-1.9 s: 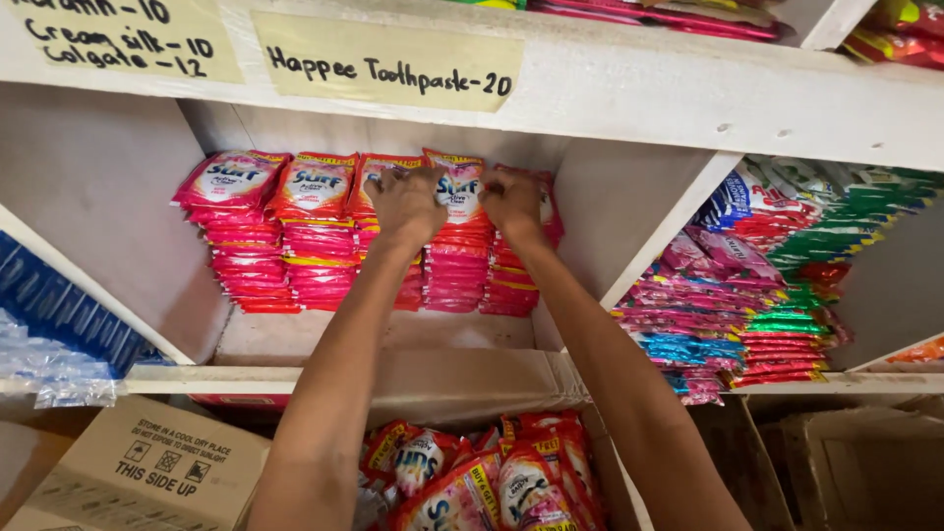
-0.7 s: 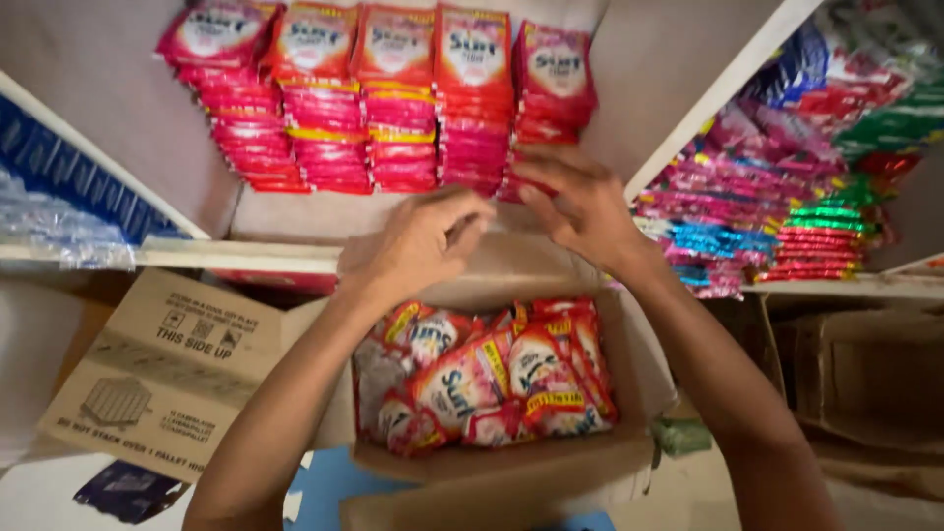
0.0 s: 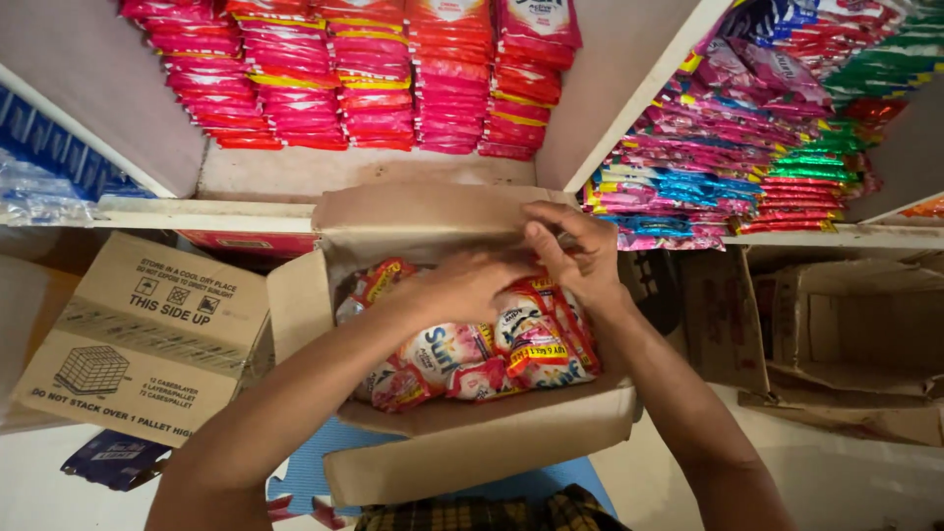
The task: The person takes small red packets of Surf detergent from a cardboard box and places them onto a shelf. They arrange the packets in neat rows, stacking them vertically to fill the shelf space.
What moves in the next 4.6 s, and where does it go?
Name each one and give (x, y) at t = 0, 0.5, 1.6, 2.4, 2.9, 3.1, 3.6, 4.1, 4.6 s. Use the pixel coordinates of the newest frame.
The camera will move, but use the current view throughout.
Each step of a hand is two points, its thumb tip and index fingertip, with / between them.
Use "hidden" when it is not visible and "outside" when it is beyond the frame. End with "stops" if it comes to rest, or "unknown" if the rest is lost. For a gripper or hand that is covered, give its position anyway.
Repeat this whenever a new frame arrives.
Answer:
red Surf detergent packet: (524, 320) (526, 315) (499, 241) (496, 238) (504, 230) (508, 229) (508, 223) (503, 220) (490, 205)
left hand: (517, 308)/(544, 274) (506, 338)/(542, 302) (499, 247)/(482, 219) (498, 256)/(504, 214) (502, 226)/(509, 202) (494, 205)/(511, 202) (483, 195)/(501, 192) (468, 182)/(488, 178) (449, 164)/(470, 152)
right hand: (532, 228)/(528, 212) (538, 224)/(531, 211) (532, 240)/(522, 222) (549, 217)/(561, 190) (556, 215)/(556, 211) (562, 208)/(559, 209) (554, 217)/(550, 204) (540, 222)/(538, 210) (526, 230)/(524, 216)

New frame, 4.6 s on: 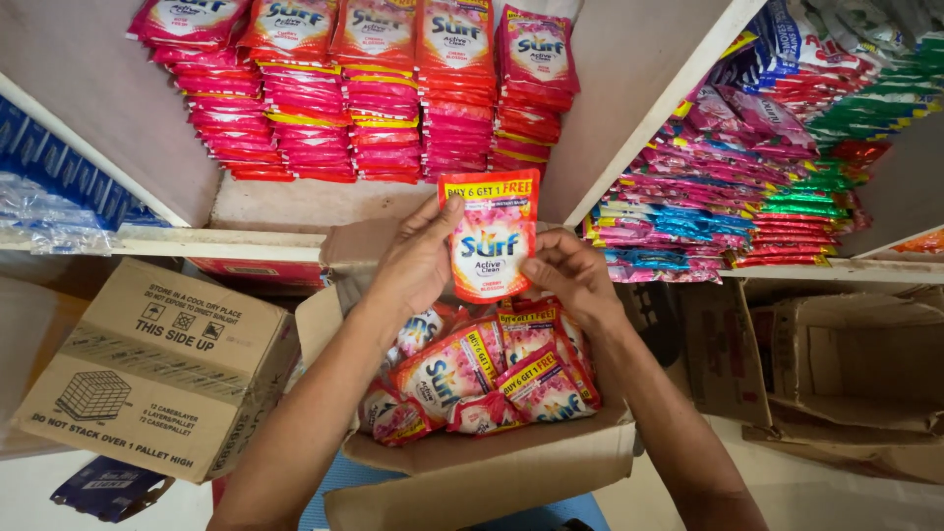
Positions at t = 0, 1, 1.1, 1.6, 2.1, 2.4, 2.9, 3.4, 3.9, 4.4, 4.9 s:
red Surf detergent packet: (490, 237) (485, 224) (488, 225) (494, 227) (495, 240) (502, 252) (502, 259) (493, 241) (491, 234) (494, 234) (503, 245)
left hand: (454, 201)/(473, 189) (446, 193)/(462, 182) (462, 207)/(472, 185) (490, 249)/(489, 201) (490, 227)/(499, 219) (497, 237)/(506, 232) (494, 226)/(503, 217) (464, 197)/(480, 195) (458, 192)/(473, 190) (487, 253)/(485, 183) (487, 268)/(494, 191)
right hand: (527, 262)/(524, 249) (518, 267)/(518, 274) (523, 263)/(527, 273) (527, 261)/(527, 262) (518, 265)/(513, 249) (521, 260)/(506, 235) (535, 245)/(522, 231) (514, 276)/(507, 240) (519, 266)/(515, 238) (522, 263)/(520, 234) (536, 242)/(528, 230)

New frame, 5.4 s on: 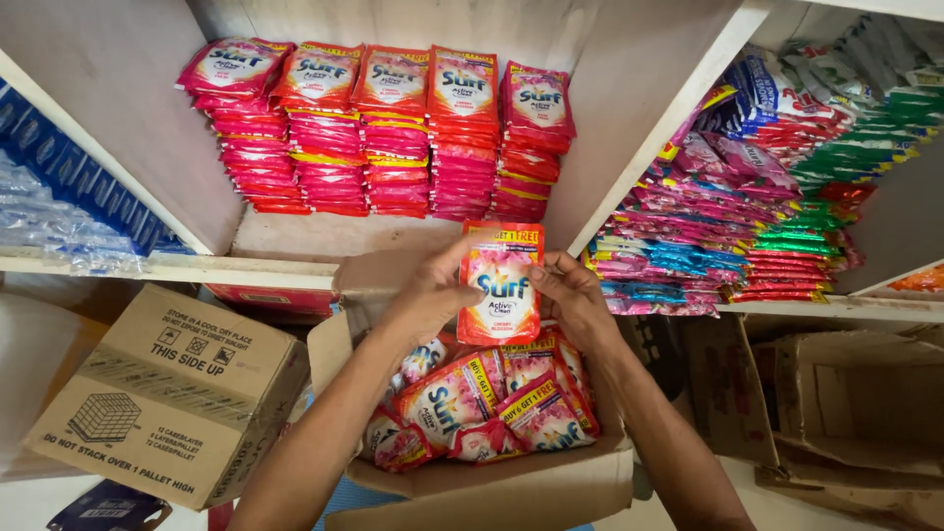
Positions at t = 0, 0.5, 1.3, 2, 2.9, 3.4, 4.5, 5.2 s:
red Surf detergent packet: (500, 283) (487, 267) (474, 244) (503, 243) (519, 130) (538, 85) (531, 106) (531, 106)
left hand: (484, 299)/(498, 228) (471, 299)/(480, 225) (458, 283)/(459, 204) (485, 282)/(489, 209) (501, 139)/(513, 79) (519, 95)/(530, 46) (496, 91)/(463, 61) (484, 97)/(459, 60)
right hand: (536, 269)/(529, 266) (513, 305)/(507, 266) (518, 291)/(513, 293) (521, 296)/(517, 299) (529, 213)/(566, 157) (526, 159)/(550, 120) (521, 181)/(521, 158) (518, 184)/(517, 160)

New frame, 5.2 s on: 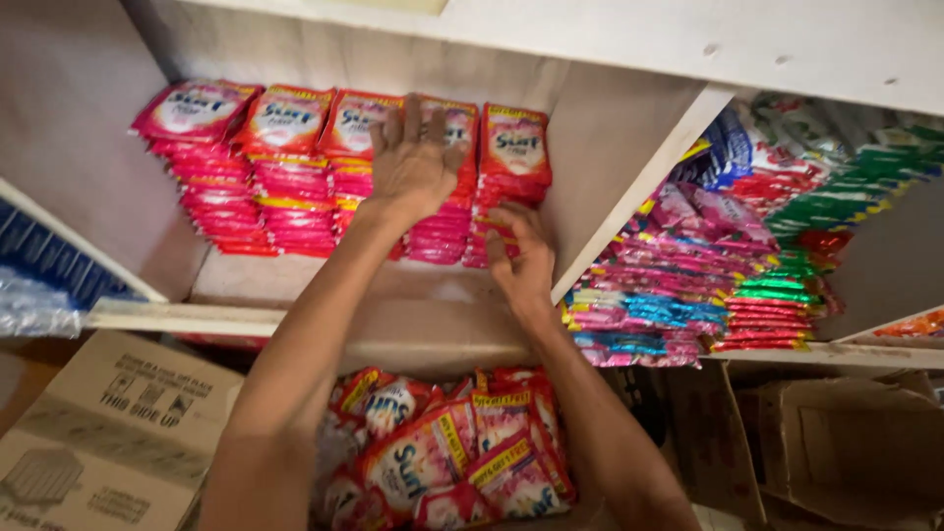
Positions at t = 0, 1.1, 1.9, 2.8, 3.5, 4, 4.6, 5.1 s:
red Surf detergent packet: (419, 456) (419, 456) (416, 461) (434, 341) (438, 313) (434, 313) (446, 309) (443, 314)
left hand: (462, 147)/(438, 108) (418, 435)/(428, 415) (431, 434)/(436, 423) (392, 303)/(390, 296) (434, 354)/(429, 294) (420, 334)/(431, 309) (440, 360)/(433, 285) (435, 334)/(431, 286)
right hand: (495, 236)/(495, 211) (446, 347)/(448, 341) (445, 350)/(446, 343) (465, 341)/(457, 318) (461, 341)/(460, 304) (468, 323)/(461, 300) (470, 316)/(474, 281) (474, 324)/(477, 288)

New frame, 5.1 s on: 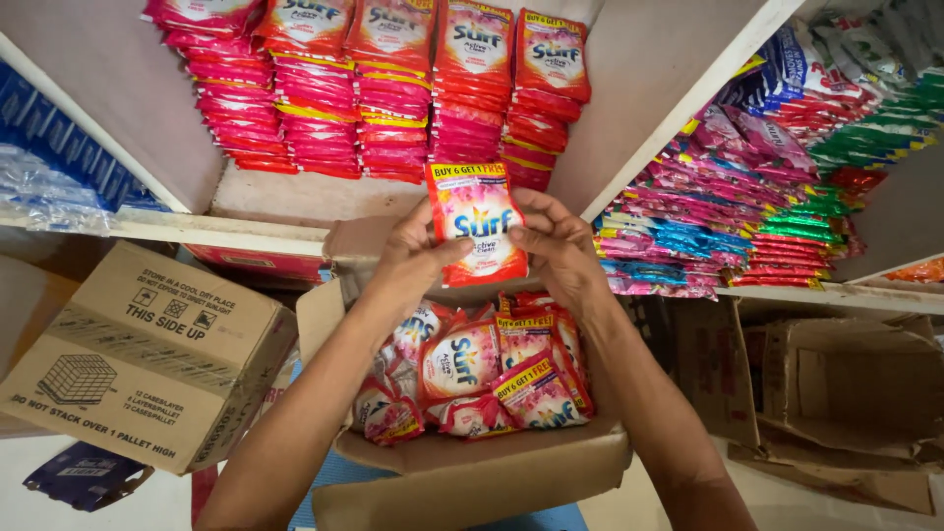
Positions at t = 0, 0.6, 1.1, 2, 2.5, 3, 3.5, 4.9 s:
red Surf detergent packet: (478, 224) (483, 230) (500, 231) (494, 229) (485, 233) (476, 223) (474, 219) (242, 52)
left hand: (474, 241)/(469, 192) (479, 244)/(470, 198) (467, 265)/(474, 200) (474, 238)/(464, 199) (463, 242)/(469, 197) (450, 244)/(454, 179) (450, 253)/(455, 182) (205, 89)/(167, 28)
right hand: (514, 232)/(516, 196) (511, 227)/(512, 214) (531, 220)/(529, 210) (524, 226)/(526, 213) (520, 214)/(515, 202) (499, 242)/(502, 191) (500, 240)/(503, 184) (289, 43)/(278, 12)

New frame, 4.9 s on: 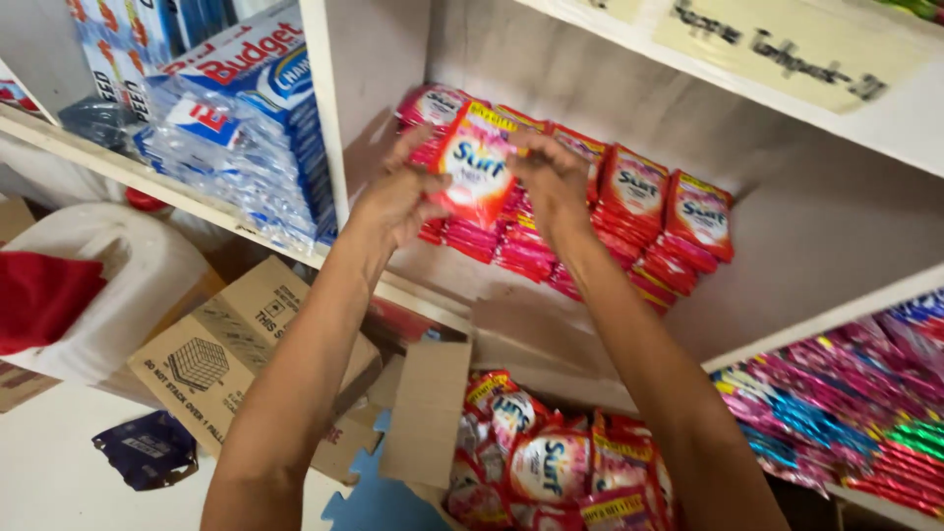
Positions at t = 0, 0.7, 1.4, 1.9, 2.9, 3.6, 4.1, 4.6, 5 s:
red Surf detergent packet: (479, 159) (436, 98) (451, 111) (451, 111) (451, 111) (451, 111) (451, 111) hidden hidden
left hand: (446, 178)/(436, 131) (417, 153)/(397, 101) (410, 291)/(398, 253) (398, 350)/(388, 317) (570, 431)/(585, 389) (525, 449)/(529, 425) (528, 410)/(536, 399) (514, 386)/(522, 374) (521, 420)/(524, 406)
right hand: (512, 161)/(513, 139) (466, 105)/(465, 76) (414, 148)/(417, 102) (502, 293)/(494, 253) (563, 459)/(544, 416) (562, 436)/(552, 417) (568, 439)/(553, 414) (575, 443)/(565, 425) (575, 449)/(561, 422)

